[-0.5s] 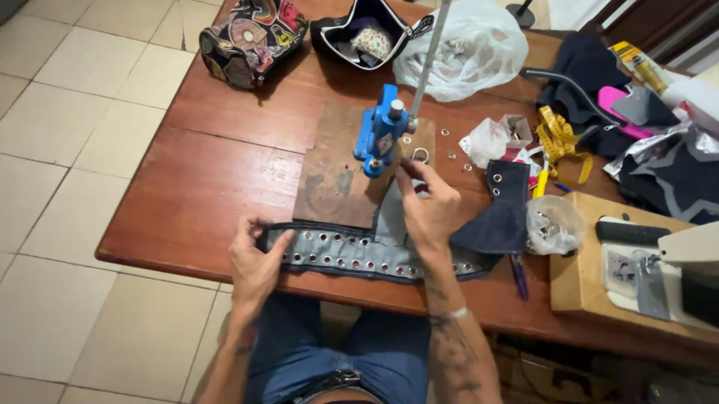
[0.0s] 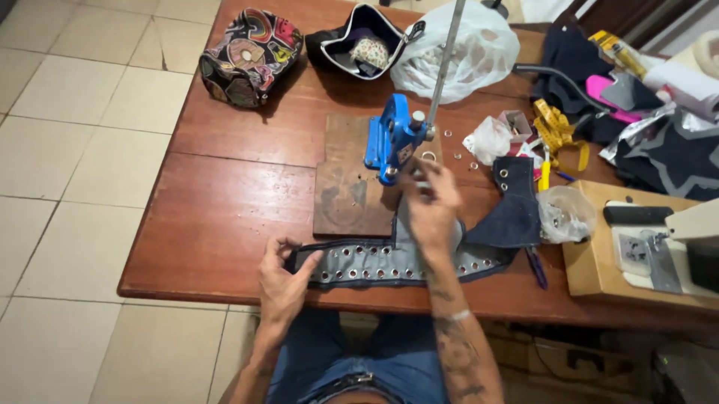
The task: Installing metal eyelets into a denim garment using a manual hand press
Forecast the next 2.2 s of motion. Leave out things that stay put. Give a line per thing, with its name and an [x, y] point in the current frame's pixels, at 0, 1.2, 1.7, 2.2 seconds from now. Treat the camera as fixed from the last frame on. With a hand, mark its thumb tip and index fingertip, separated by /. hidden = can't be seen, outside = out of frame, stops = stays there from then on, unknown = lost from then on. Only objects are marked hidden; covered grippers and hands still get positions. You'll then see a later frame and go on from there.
dark denim garment with metal eyelets: [407, 251] [424, 215] stops
left hand: [320, 257]/[300, 246] [376, 164]/[374, 164] [377, 165]/[371, 166] [380, 167]/[387, 163]
right hand: [400, 178]/[406, 172] [390, 167]/[385, 167] stops

